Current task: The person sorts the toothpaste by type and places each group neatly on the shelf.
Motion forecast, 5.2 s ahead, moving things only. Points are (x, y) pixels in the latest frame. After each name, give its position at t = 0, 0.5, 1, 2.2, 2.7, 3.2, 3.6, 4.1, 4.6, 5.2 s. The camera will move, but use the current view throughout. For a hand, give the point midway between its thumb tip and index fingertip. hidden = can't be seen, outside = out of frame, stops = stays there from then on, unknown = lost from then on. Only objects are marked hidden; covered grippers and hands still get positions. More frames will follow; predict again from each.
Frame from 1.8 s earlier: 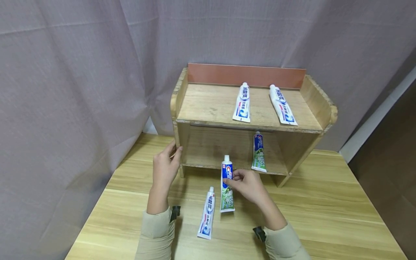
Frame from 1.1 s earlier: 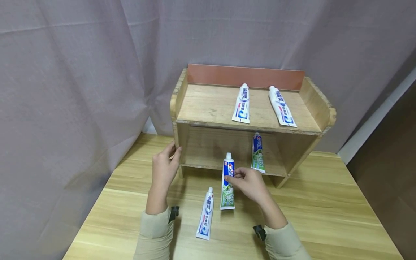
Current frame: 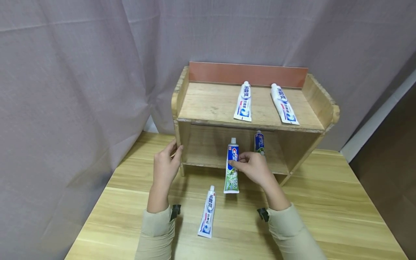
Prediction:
blue and green Crest toothpaste tube: (232, 167) (233, 161) (233, 157) (233, 152) stops
right hand: (239, 163) (240, 158) (239, 152) (241, 147) (241, 146) (243, 147) (242, 146) (243, 148) (243, 149) (244, 151)

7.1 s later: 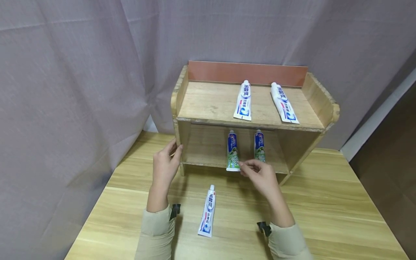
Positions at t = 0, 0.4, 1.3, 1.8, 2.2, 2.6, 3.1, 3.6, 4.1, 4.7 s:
right hand: (247, 165) (247, 172) (226, 196) (222, 200) (219, 204) (214, 209) (211, 214) (212, 214) (214, 216) (215, 213)

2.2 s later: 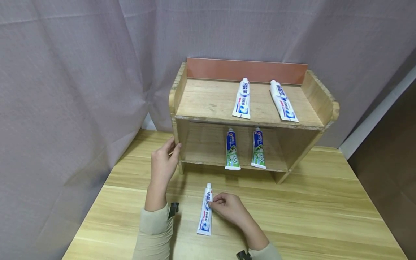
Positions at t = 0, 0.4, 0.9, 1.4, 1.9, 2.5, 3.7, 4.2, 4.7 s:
white toothpaste tube with blue lettering: (206, 209) (204, 211) (203, 212) (203, 212) (205, 214) (207, 211) (211, 201) (212, 195) (212, 193)
right hand: (217, 203) (213, 207) (210, 212) (210, 213) (212, 215) (214, 212) (218, 201) (219, 195) (220, 193)

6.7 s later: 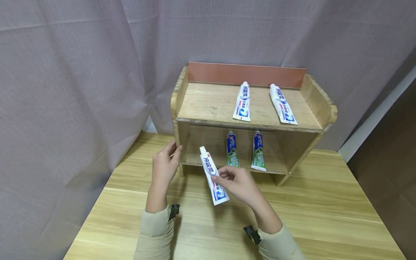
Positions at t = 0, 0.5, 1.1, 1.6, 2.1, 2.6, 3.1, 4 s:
white toothpaste tube with blue lettering: (213, 177) (212, 171) (211, 164) (211, 156) (212, 149) (213, 136) (213, 122) (209, 93)
right hand: (221, 178) (220, 172) (219, 165) (219, 157) (221, 150) (221, 138) (222, 122) (218, 92)

